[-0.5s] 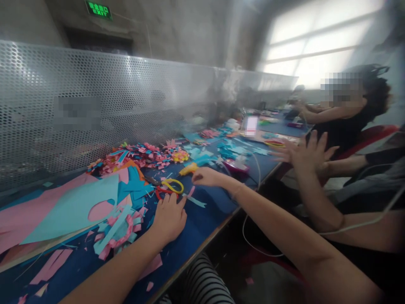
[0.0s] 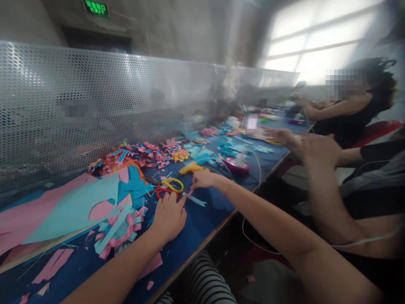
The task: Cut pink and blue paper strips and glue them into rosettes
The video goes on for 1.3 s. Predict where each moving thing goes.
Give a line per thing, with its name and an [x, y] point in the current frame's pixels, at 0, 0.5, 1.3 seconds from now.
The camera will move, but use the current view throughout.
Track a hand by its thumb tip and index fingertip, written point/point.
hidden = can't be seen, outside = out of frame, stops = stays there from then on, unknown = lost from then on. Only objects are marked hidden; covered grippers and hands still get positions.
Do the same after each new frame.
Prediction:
short pink paper strip: [191, 191] [188, 182] [201, 193]
right hand: [190, 189]/[198, 189] [190, 179]/[194, 181] [197, 189]/[193, 186]

